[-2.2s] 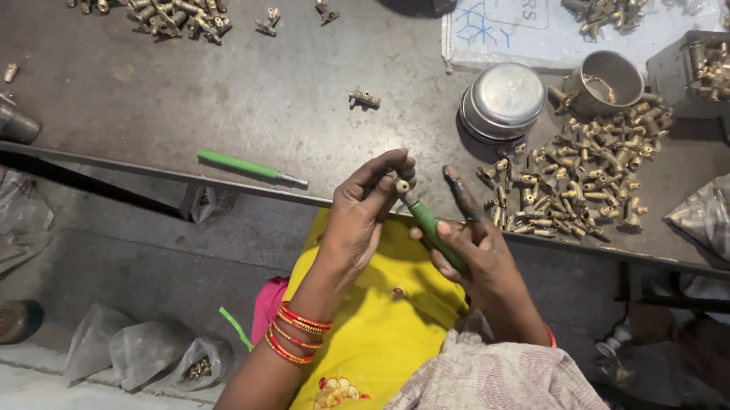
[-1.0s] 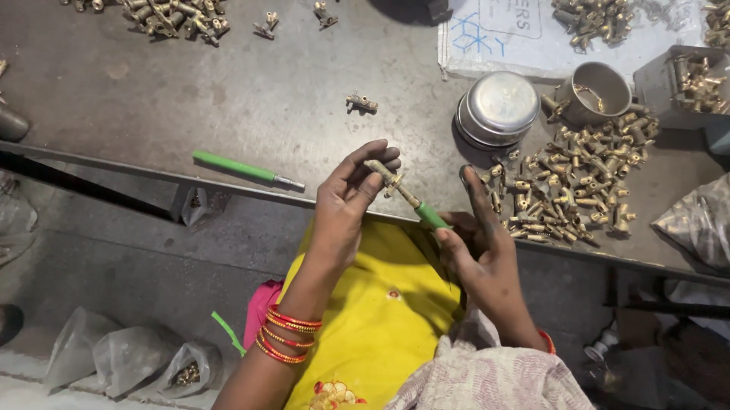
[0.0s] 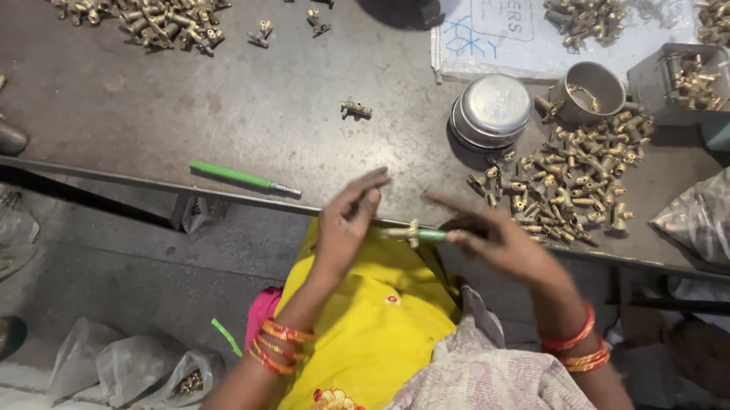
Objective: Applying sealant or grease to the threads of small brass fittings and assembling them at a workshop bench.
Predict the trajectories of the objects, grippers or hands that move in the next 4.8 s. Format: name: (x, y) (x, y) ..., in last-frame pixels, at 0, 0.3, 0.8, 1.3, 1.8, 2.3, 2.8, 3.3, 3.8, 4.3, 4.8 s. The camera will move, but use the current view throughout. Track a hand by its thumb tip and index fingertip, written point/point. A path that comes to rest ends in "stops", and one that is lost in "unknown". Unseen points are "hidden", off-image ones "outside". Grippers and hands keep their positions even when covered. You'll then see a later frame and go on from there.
green-handled tool: (433, 236) (490, 187) (447, 214) (422, 210) (430, 225) (414, 241) (411, 277) (402, 278) (399, 242) (401, 239) (397, 222)
brass valve fitting: (403, 233) (514, 39) hidden hidden hidden hidden hidden hidden hidden hidden hidden
brass valve fitting: (356, 110) (363, 119) (372, 161) (388, 178) (373, 180) (401, 195) (392, 202) (383, 209) (373, 216) (347, 194) (367, 203)
left hand: (379, 192)/(386, 177) (356, 118)/(354, 89) (374, 151)/(359, 160) (392, 175)/(380, 160) (376, 183)/(363, 144) (406, 211)/(413, 200) (423, 228)/(427, 232) (419, 225)/(428, 230) (403, 204)/(401, 204) (341, 159)/(356, 166) (368, 175)/(375, 169)
right hand: (445, 241)/(430, 194) (499, 189)/(530, 149) (454, 226)/(474, 183) (428, 223)/(449, 169) (440, 225)/(455, 177) (424, 245)/(441, 170) (397, 224)/(440, 168) (395, 213)/(397, 178) (410, 234)/(425, 182) (405, 245)/(430, 183) (409, 234)/(435, 174)

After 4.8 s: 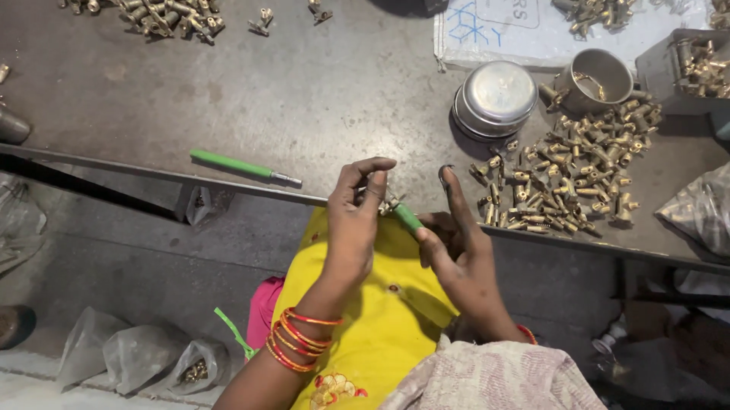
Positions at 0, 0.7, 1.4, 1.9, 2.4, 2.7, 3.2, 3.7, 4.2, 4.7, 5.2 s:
green-handled tool: (411, 221) (425, 229) (432, 225) (428, 220) (452, 187) (424, 198) (366, 278) (357, 285) (361, 282) (367, 267) (418, 206)
brass valve fitting: (382, 202) (397, 192) (381, 170) (402, 198) (423, 173) (535, 14) hidden hidden hidden hidden hidden
left hand: (381, 173)/(388, 166) (397, 191)/(403, 164) (374, 170)/(374, 141) (398, 197)/(404, 176) (360, 186)/(365, 169) (358, 186)/(358, 170) (391, 171)/(388, 154) (396, 184)/(392, 170) (396, 184)/(392, 170) (395, 183)/(389, 170) (379, 185)/(376, 165)
right hand: (423, 234)/(451, 172) (434, 225)/(446, 173) (441, 235)/(466, 174) (435, 230)/(458, 172) (467, 189)/(473, 139) (434, 216)/(469, 156) (380, 295)/(387, 236) (370, 302)/(375, 246) (373, 298)/(379, 244) (379, 284)/(383, 227) (429, 222)/(453, 174)

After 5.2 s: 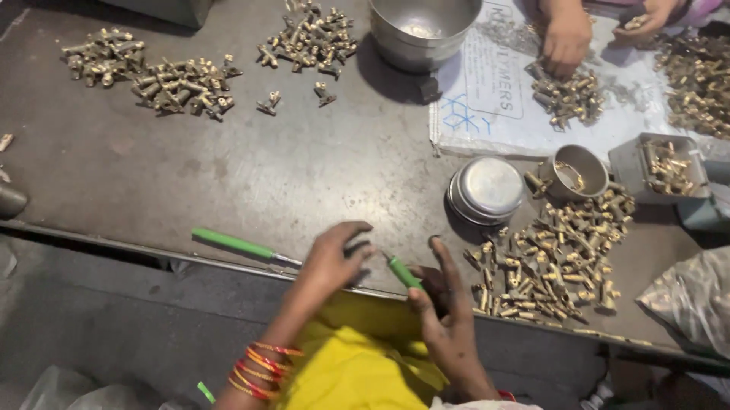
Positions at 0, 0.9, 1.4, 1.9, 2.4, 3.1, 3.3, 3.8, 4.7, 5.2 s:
green-handled tool: (405, 274) (412, 257) (411, 256) (411, 253) (408, 257) (408, 251) (408, 248) (405, 251) (409, 255) (542, 215)
brass valve fitting: (269, 104) hidden hidden hidden hidden (312, 78) (307, 89) stops
left hand: (369, 250)/(367, 230) (334, 99)/(294, 70) (329, 84)/(300, 60) (327, 86)/(298, 64) (326, 87)/(297, 64) (325, 82)/(295, 65) (326, 85)/(296, 67) (331, 119)/(305, 100) (388, 182)/(375, 152) (403, 213)/(403, 177)
right hand: (415, 291)/(438, 246) (417, 269)/(437, 232) (415, 269)/(437, 234) (416, 267)/(436, 231) (413, 270)/(432, 234) (414, 265)/(433, 229) (414, 262)/(432, 225) (411, 263)/(427, 224) (409, 268)/(434, 227) (536, 234)/(559, 220)

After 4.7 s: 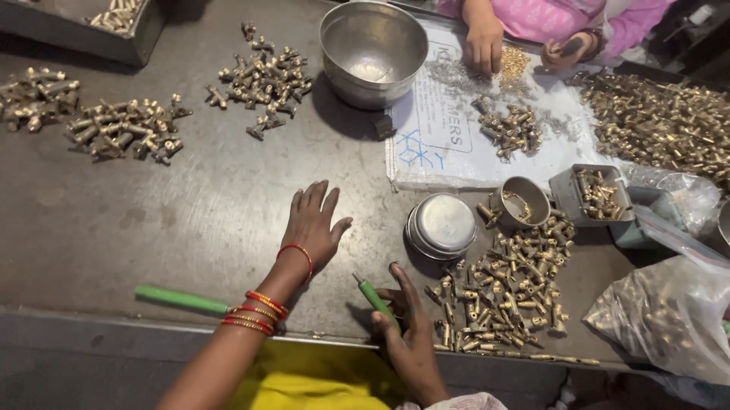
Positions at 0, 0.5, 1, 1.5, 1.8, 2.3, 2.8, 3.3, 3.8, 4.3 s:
green-handled tool: (375, 300) (500, 253) (639, 306) (518, 259) (536, 239) (391, 200) (326, 198) stops
left hand: (349, 220)/(334, 189) (366, 251)/(364, 214) (362, 250)/(360, 215) (360, 246)/(355, 212) (359, 247)/(354, 212) (362, 244)/(356, 214) (345, 233)/(350, 221) (355, 231)/(361, 215) (357, 234)/(364, 210) (355, 238)/(363, 211)
right hand: (375, 314)/(398, 268) (496, 274)/(516, 257) (646, 311)/(642, 285) (529, 267)/(539, 261) (549, 248)/(547, 236) (390, 215)/(424, 175) (335, 209)/(345, 172) stops

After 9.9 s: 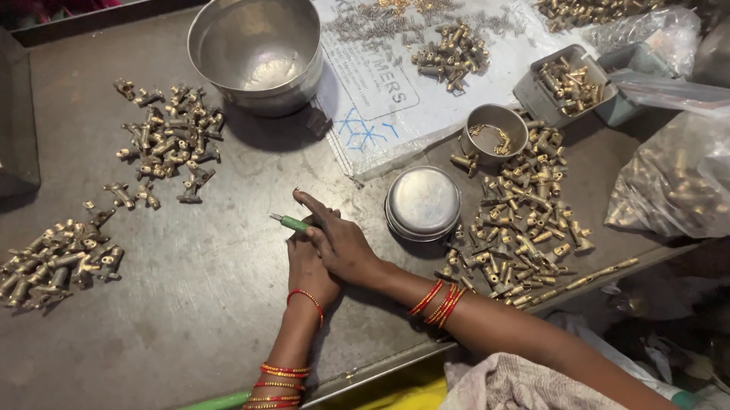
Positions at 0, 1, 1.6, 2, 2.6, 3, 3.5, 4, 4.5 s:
left hand: (347, 244)/(336, 213) (347, 243)/(337, 209) (348, 243)/(338, 211) (347, 243)/(337, 212) (342, 243)/(334, 215) (336, 242)/(330, 218) (329, 241)/(326, 219) (326, 245)/(323, 226) (325, 242)/(319, 221)

